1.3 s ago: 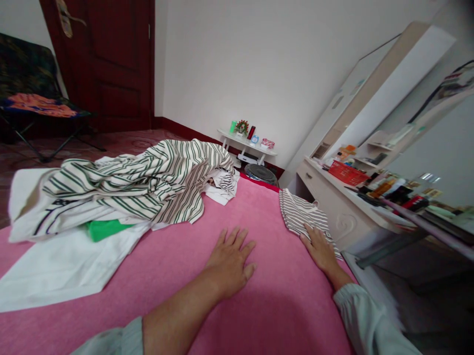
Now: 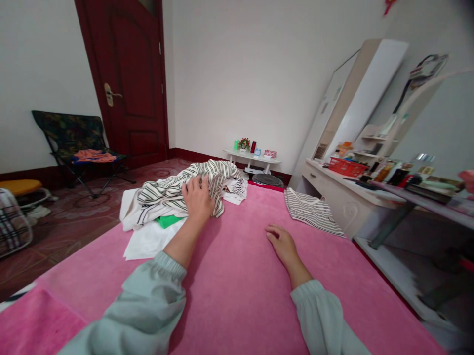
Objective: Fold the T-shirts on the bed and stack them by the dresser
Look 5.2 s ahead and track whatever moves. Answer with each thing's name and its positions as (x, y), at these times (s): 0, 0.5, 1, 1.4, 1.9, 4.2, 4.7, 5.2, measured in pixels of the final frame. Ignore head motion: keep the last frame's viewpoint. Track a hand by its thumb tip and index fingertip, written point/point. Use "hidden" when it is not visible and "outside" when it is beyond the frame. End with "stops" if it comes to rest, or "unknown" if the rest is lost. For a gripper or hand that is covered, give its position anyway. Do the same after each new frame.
green-striped cream T-shirt: (185, 190) (196, 188) (250, 269) (253, 265) (252, 241) (248, 232) (251, 233) (247, 248)
left hand: (212, 195)/(210, 177) (230, 193)/(229, 193) (245, 220)/(245, 213) (229, 237)/(230, 226) (223, 189)/(218, 184) (219, 182)/(215, 181) (221, 181)/(218, 180) unknown
right hand: (269, 234)/(265, 229) (275, 223)/(271, 221) (275, 231)/(276, 224) (314, 215)/(317, 210) (289, 218)/(292, 206) (270, 227)/(265, 226) (292, 239)/(289, 230) (247, 248)/(246, 244)

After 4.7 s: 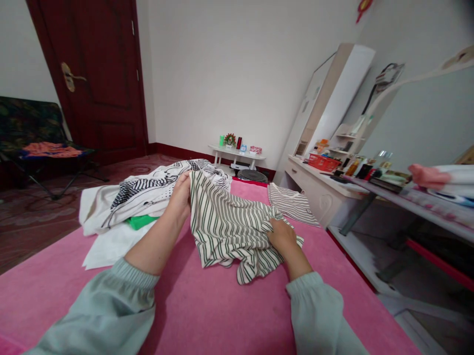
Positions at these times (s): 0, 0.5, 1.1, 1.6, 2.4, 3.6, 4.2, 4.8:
green-striped cream T-shirt: (233, 229) (228, 244) (221, 265) (231, 263) (212, 246) (264, 223) (255, 212) (256, 216)
right hand: (272, 231)/(270, 223) (224, 244)/(224, 240) (295, 205)/(300, 204) (309, 204)/(312, 201) unknown

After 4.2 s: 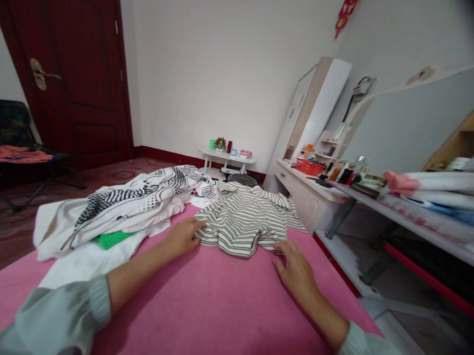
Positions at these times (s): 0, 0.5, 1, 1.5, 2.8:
green-striped cream T-shirt: (243, 219) (243, 224) (244, 270) (248, 262) (248, 262)
left hand: (197, 238)/(207, 227) (183, 215)/(187, 221) outside/(172, 330) (228, 229)/(226, 218) (216, 219)/(209, 208)
right hand: (279, 258)/(273, 248) (306, 235)/(299, 233) (328, 311)/(322, 317) (285, 230)/(284, 234) unknown

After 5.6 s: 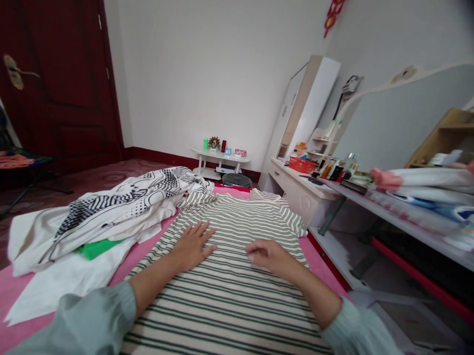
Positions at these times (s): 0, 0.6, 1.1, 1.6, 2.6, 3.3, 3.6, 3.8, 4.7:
green-striped cream T-shirt: (231, 266) (231, 266) (243, 256) (244, 257) (234, 257) (234, 257) (233, 257) (233, 256) (235, 262)
left hand: (215, 247)/(215, 230) (212, 220)/(213, 207) (219, 198)/(220, 192) (217, 197)/(214, 192) (228, 221)/(222, 211) (206, 210)/(208, 201) (192, 208)/(184, 199) (190, 203)/(187, 199) (224, 197)/(219, 188)
right hand: (247, 258)/(245, 253) (222, 232)/(225, 222) (223, 232)/(225, 223) (223, 232)/(225, 223) (239, 229)/(240, 218) (235, 231)/(239, 221) stops

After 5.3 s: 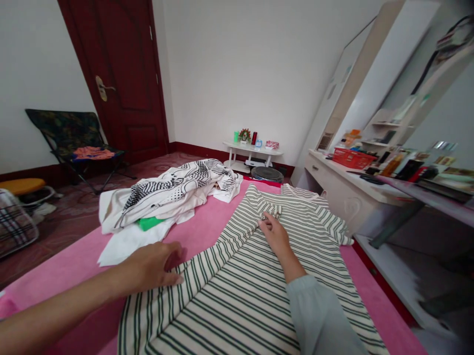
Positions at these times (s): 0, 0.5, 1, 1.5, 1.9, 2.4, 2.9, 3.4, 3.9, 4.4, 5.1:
green-striped cream T-shirt: (259, 266) (265, 272) (278, 263) (275, 250) (273, 242) (263, 229) (255, 224) (255, 224) (270, 237) stops
left hand: (179, 276)/(179, 262) (228, 302)/(214, 296) (275, 259)/(276, 254) (263, 241)/(259, 224) (263, 239)/(258, 222) (262, 236)/(258, 221) (261, 235)/(257, 220) (261, 235)/(251, 217) stops
right hand: (261, 221)/(264, 212) (273, 211)/(271, 208) (278, 213)/(275, 212) (281, 210)/(281, 213) (279, 201)/(280, 203) (258, 188)/(262, 181) (246, 185)/(250, 178) (252, 193)/(252, 195) (283, 199)/(285, 201) (276, 198)/(279, 194) (279, 197)/(279, 194)

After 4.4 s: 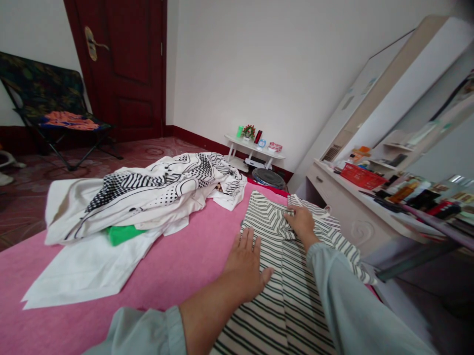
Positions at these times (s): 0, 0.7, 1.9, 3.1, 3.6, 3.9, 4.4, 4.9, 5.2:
green-striped cream T-shirt: (285, 271) (285, 270) (285, 276) hidden (287, 309) (283, 335) (285, 354) (276, 306) (276, 306)
left hand: (276, 268)/(260, 237) (276, 267)/(260, 237) (274, 269)/(260, 237) (273, 268)/(260, 238) (269, 265)/(261, 238) (263, 259)/(265, 242) (263, 262)/(265, 253) (262, 260)/(267, 253) (264, 259)/(270, 260)
right hand: (287, 212)/(289, 207) (289, 212)/(289, 207) (294, 239)/(294, 236) unknown

